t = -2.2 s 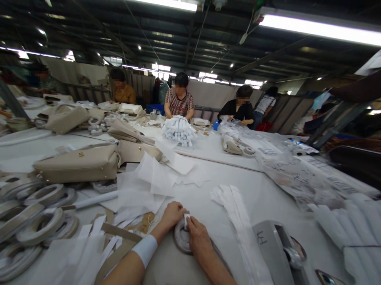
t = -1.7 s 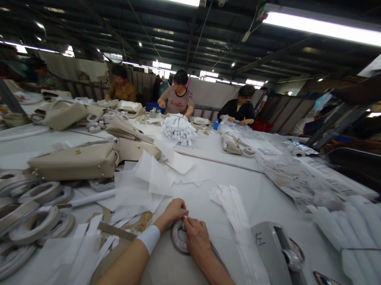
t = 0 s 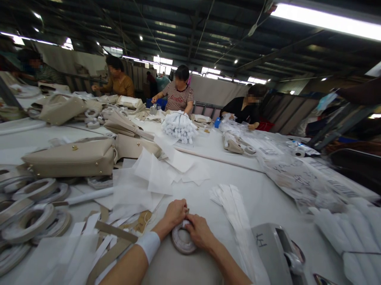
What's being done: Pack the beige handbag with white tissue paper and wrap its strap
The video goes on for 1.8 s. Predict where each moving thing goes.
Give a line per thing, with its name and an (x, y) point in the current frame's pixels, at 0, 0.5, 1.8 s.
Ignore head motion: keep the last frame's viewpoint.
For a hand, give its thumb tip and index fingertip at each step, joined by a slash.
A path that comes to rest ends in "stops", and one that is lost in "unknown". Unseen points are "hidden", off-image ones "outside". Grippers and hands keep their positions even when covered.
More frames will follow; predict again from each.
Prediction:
small white tissue strip: (186, 214) hidden (186, 223)
left hand: (189, 209)/(185, 208) (187, 209)/(186, 210) (182, 225)/(183, 230)

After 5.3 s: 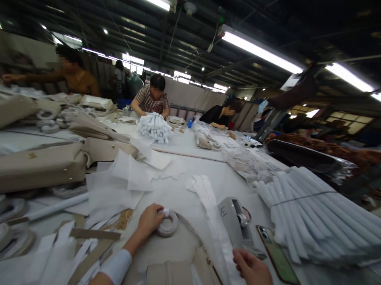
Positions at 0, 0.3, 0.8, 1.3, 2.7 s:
right hand: (233, 252)/(232, 256) (171, 214)/(170, 221) (168, 210)/(166, 217) (166, 211)/(164, 217) (166, 213)/(167, 211)

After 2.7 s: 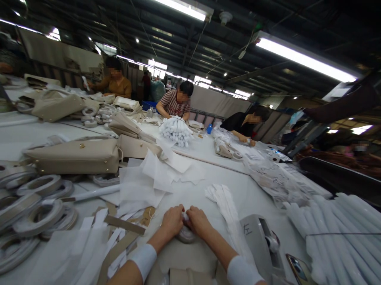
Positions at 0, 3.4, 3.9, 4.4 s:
coiled beige strap: (186, 230) (208, 218) (229, 194) (240, 149)
beige handbag: (193, 278) hidden hidden (224, 157)
small white tissue strip: (186, 217) (215, 212) (234, 188) hidden
right hand: (187, 220)/(187, 217) (216, 219)/(218, 222) (238, 193)/(237, 195) (252, 153)/(255, 156)

